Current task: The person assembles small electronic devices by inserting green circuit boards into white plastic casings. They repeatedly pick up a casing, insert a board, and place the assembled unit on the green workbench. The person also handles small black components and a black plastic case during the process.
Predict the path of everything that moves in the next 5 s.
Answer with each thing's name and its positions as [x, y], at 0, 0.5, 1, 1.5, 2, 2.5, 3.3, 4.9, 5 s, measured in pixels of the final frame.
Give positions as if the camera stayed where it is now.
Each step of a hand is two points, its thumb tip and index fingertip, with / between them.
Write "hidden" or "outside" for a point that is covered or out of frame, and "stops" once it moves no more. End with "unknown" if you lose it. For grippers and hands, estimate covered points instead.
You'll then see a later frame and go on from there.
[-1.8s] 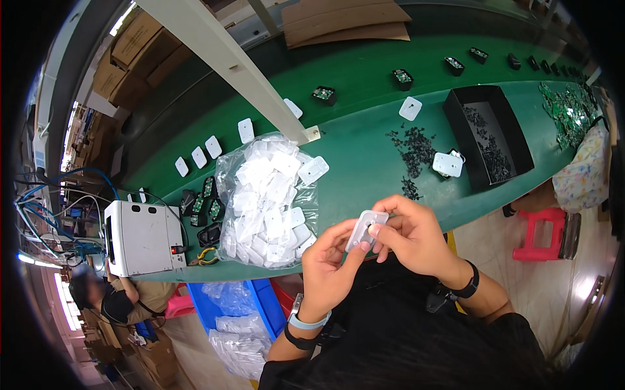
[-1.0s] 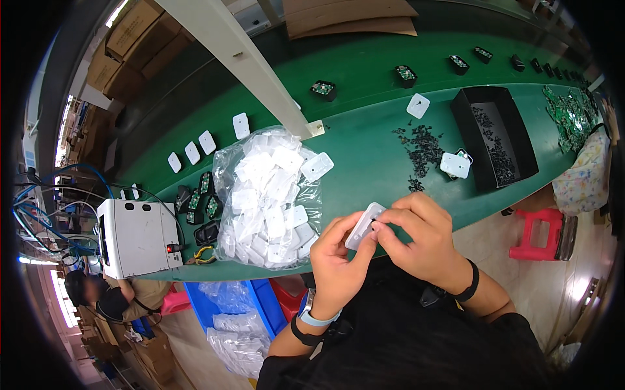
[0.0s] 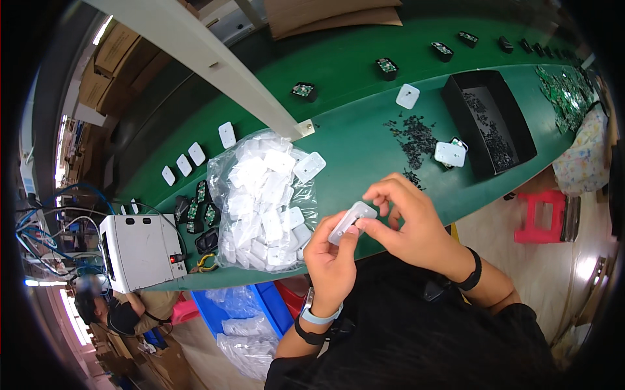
white plastic cover: [352, 222] [317, 216] [414, 159] [503, 119] [481, 165] [426, 228] [381, 202] [276, 99] [276, 99]
black case with circuit board: [304, 92] [304, 92] [296, 87] [331, 82] [376, 226] [379, 239] [358, 213] hidden hidden
small black pin: [360, 223] [357, 225] [419, 183] [438, 182] [417, 207] [397, 212] [371, 218] hidden hidden
left hand: [352, 227]/[351, 211] [348, 227]/[358, 216] [330, 104]/[315, 100] [327, 101]/[319, 87] [362, 257]/[335, 219] [372, 260]/[364, 221] [370, 232]/[361, 202] [310, 183]/[305, 170] [311, 183]/[305, 170]
right hand: [364, 221]/[369, 209] [355, 252]/[335, 214] [422, 215]/[393, 172] [437, 219]/[417, 166] [412, 251]/[403, 180] [393, 262]/[387, 213] [375, 239]/[369, 202] [394, 119]/[398, 115] [408, 131]/[412, 131]

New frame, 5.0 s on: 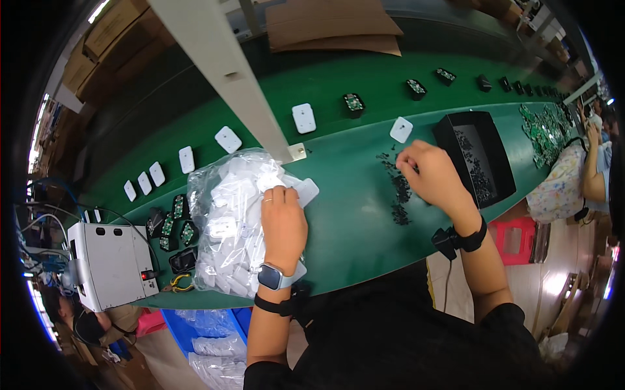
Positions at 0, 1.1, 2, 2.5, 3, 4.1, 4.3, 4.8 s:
white plastic cover: [305, 191] [322, 197] [313, 249] [336, 256] [338, 252] [343, 251] [322, 247] [302, 232]
black case with circuit board: [353, 104] [353, 104] [353, 104] [353, 104] [353, 104] [353, 104] [353, 104] [327, 114]
small black pin: hidden hidden hidden [347, 256] [349, 264] [324, 246] [321, 244] [302, 227]
left hand: [297, 209]/[293, 194] [322, 215]/[328, 201] [323, 256]/[305, 234] [345, 266]/[325, 238] [331, 257]/[330, 245] [336, 252]/[341, 242] [318, 246]/[324, 239] [298, 235]/[304, 224]
right hand: [402, 166]/[406, 166] [374, 181]/[376, 178] [374, 202]/[372, 198] [353, 256]/[355, 247] [359, 262]/[361, 257] [347, 255]/[346, 239] [338, 186]/[343, 162] [329, 117]/[334, 106]

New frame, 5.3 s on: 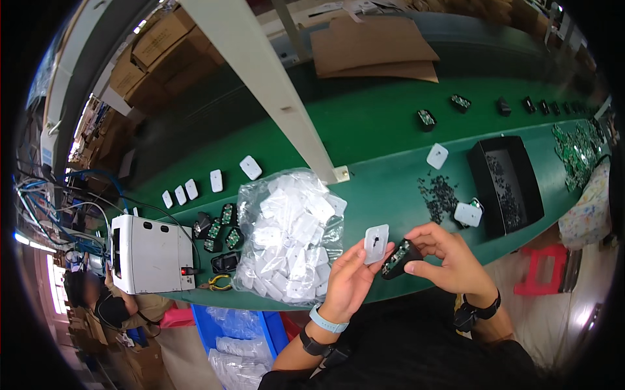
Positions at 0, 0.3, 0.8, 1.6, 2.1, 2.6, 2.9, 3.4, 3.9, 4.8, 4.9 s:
white plastic cover: [376, 244] [392, 256] [394, 259] [360, 145] [361, 144] [361, 144] [356, 143] [362, 222] [382, 261] [355, 256] [354, 246]
black case with circuit board: [398, 259] [415, 262] [411, 263] hidden hidden hidden hidden [335, 219] [371, 255] [349, 244] [343, 233]
small black pin: [376, 240] [393, 253] hidden hidden hidden hidden hidden hidden hidden hidden hidden
left hand: [362, 249]/[378, 233] [381, 272]/[386, 251] [391, 280]/[393, 263] [335, 269]/[332, 259] [328, 279]/[328, 261] [328, 271]/[325, 253] [332, 269]/[326, 251] [347, 244]/[335, 219] [369, 273]/[361, 241] [364, 262]/[356, 238] [361, 257]/[349, 230]
right hand: [406, 268]/[408, 236] [410, 271]/[410, 241] [407, 271]/[406, 246] [364, 147]/[360, 134] [396, 160]/[397, 148] [392, 177]/[395, 169] [352, 152]/[364, 129] [367, 239]/[363, 201] [380, 282]/[380, 242] [366, 269]/[352, 246] [367, 253]/[356, 229]

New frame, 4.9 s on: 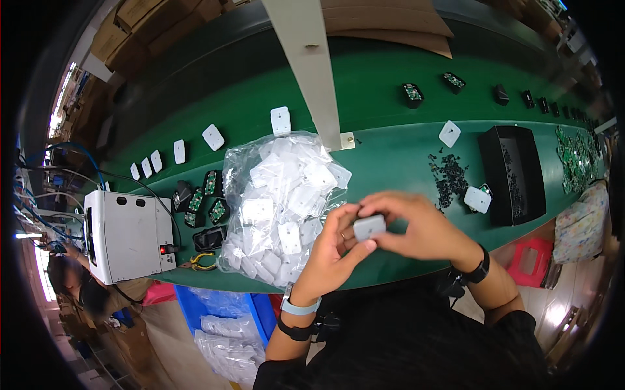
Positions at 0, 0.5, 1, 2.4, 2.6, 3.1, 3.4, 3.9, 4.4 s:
white plastic cover: [369, 228] [360, 99] [354, 98] [382, 106] stops
white plastic cover: [310, 231] [322, 238] [317, 229] [323, 226] [343, 242] [373, 244] [380, 245] [394, 252] [392, 258]
small black pin: hidden hidden hidden hidden hidden hidden [419, 248] [411, 261] [416, 263]
left hand: [371, 238]/[357, 206] [328, 236]/[324, 225] [319, 238]/[318, 223] [319, 228]/[315, 212] [341, 238]/[333, 212] [381, 249]/[389, 222] [400, 258]/[382, 222] [407, 268]/[390, 228] [399, 257]/[401, 230]
right hand: [378, 234]/[367, 206] [362, 103]/[359, 88] [353, 99]/[354, 83] [438, 212]/[440, 210] [437, 211]/[440, 211] [438, 210]/[441, 208] [424, 252]/[427, 246] [416, 268]/[421, 261] [423, 268]/[429, 263]

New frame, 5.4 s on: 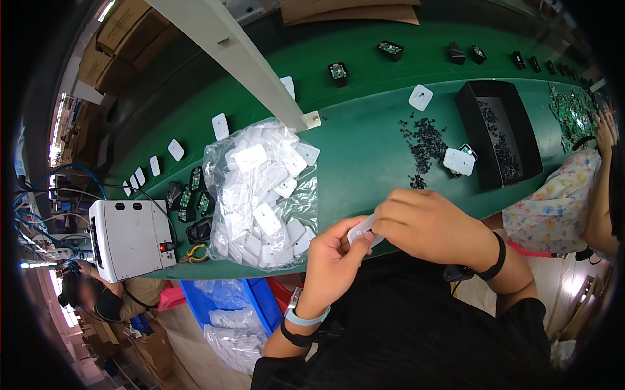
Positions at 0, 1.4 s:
white plastic cover: [363, 232] [456, 192]
left hand: [369, 234]/[371, 219] [336, 82]/[316, 71]
right hand: [390, 237]/[388, 227] [470, 210]/[443, 161]

